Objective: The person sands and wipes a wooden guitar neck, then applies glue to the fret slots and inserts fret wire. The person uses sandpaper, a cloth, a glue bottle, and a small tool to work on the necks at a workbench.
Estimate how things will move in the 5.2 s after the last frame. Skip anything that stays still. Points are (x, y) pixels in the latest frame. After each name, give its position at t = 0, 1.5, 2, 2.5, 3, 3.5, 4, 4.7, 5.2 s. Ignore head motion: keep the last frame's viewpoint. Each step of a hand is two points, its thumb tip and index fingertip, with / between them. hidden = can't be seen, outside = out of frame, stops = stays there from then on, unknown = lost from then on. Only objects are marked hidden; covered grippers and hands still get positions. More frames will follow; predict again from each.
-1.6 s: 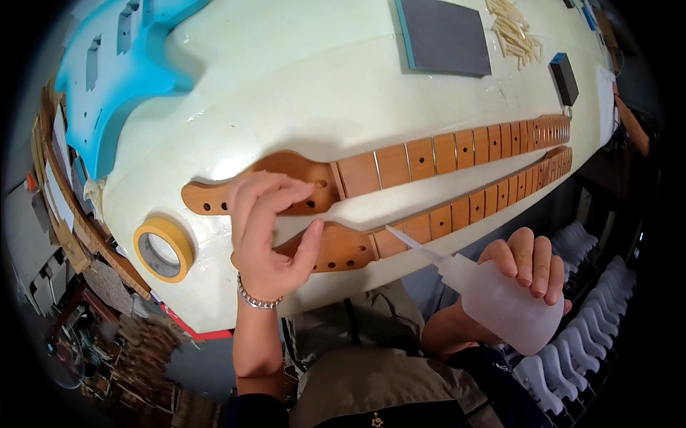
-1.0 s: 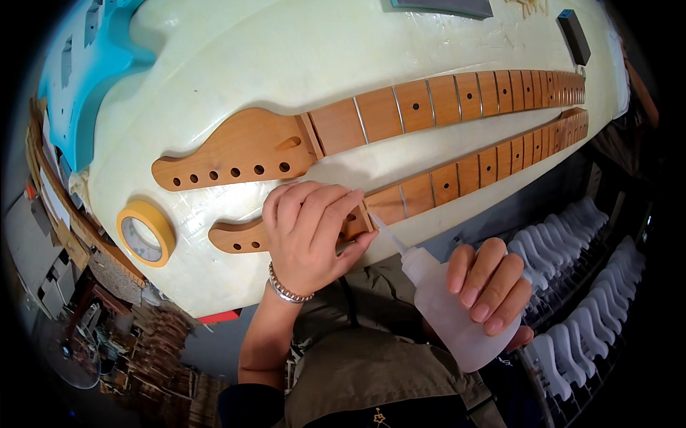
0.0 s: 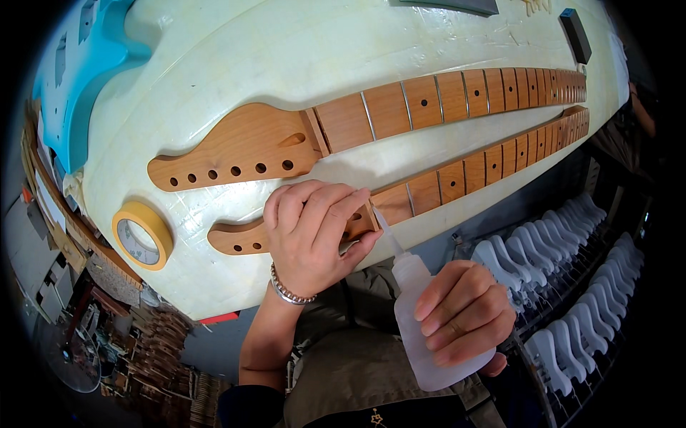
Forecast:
translucent plastic glue bottle: (436, 321) (529, 116) outside outside stops
small cream guitar nut: hidden hidden hidden outside outside (365, 237) (330, 186) (322, 126) (317, 134)
left hand: (366, 231)/(360, 196) (266, 222)/(251, 193) (219, 212)/(209, 193) (220, 204)/(215, 186) (252, 188)/(247, 170) (356, 257)/(352, 243) (308, 188)/(299, 172) (317, 159)/(314, 109) (316, 154)/(305, 115)
right hand: (512, 358)/(437, 353) (574, 112)/(518, 69) outside outside outside (373, 203)/(362, 209) (350, 201)/(352, 186) (338, 156)/(340, 138) (531, 24)/(531, 27)

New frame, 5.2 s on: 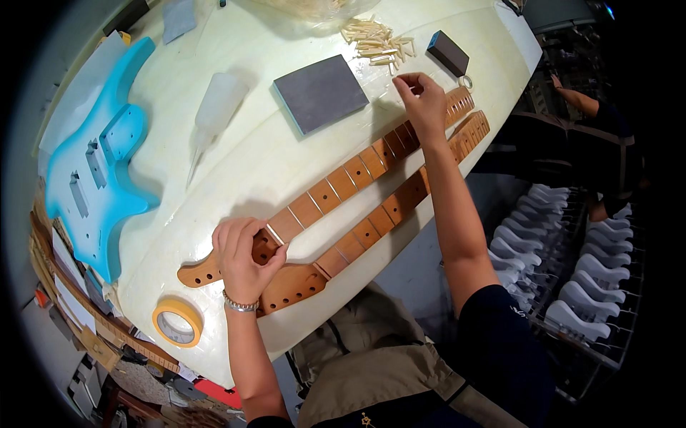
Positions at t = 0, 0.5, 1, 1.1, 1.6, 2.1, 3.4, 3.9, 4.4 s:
small cream guitar nut: (393, 77) (399, 91) (331, 293) (332, 292) (336, 275) (342, 269) (323, 270) stops
left hand: (278, 246)/(263, 226) (267, 273)/(243, 260) (322, 292)/(320, 284) (322, 291)/(320, 283) (285, 263)/(272, 242) (286, 277)/(276, 249) (323, 281)/(313, 261) (306, 277)/(285, 255) (274, 237)/(227, 226)
right hand: (394, 82)/(397, 82) (404, 102)/(407, 105) (341, 298)/(338, 291) (342, 297)/(339, 290) (348, 283)/(345, 275) (353, 278)/(351, 269) (339, 275)/(334, 264) (327, 266)/(322, 251) (299, 216)/(287, 201)

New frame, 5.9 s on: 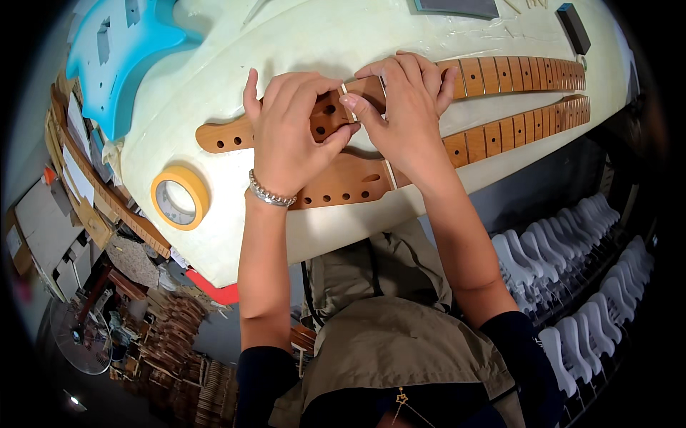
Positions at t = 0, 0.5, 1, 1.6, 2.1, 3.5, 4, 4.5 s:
left hand: (348, 125)/(338, 86) (348, 122)/(339, 88) (354, 163)/(336, 127) (383, 188)/(380, 159) (380, 190)/(371, 152) (352, 141)/(321, 71) (325, 254)/(304, 232) (310, 286)/(307, 288)
right hand: (350, 100)/(369, 76) (352, 103)/(367, 77) (427, 139)/(428, 128) (393, 179)/(400, 155) (392, 172)/(396, 154) (397, 166)/(402, 125) (378, 140)/(358, 101) (405, 256)/(390, 257)

